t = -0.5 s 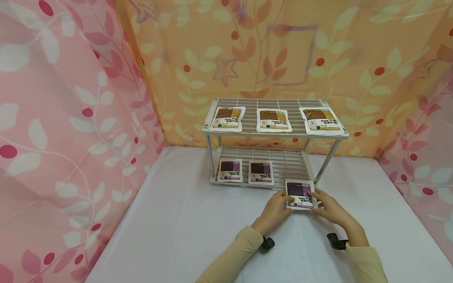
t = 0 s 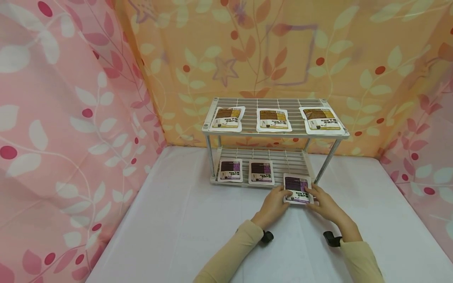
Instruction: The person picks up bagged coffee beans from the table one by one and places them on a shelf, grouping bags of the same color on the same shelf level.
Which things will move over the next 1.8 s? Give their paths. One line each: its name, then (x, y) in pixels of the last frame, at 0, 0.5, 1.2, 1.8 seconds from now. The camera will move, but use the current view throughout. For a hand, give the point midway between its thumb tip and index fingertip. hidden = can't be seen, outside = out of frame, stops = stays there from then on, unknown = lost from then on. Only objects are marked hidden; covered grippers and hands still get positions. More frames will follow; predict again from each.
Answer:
purple and white coffee bag: (298, 189) (297, 184) (296, 177) (295, 175)
left hand: (291, 200) (291, 193) (292, 187) (293, 185)
right hand: (307, 197) (306, 192) (306, 186) (305, 184)

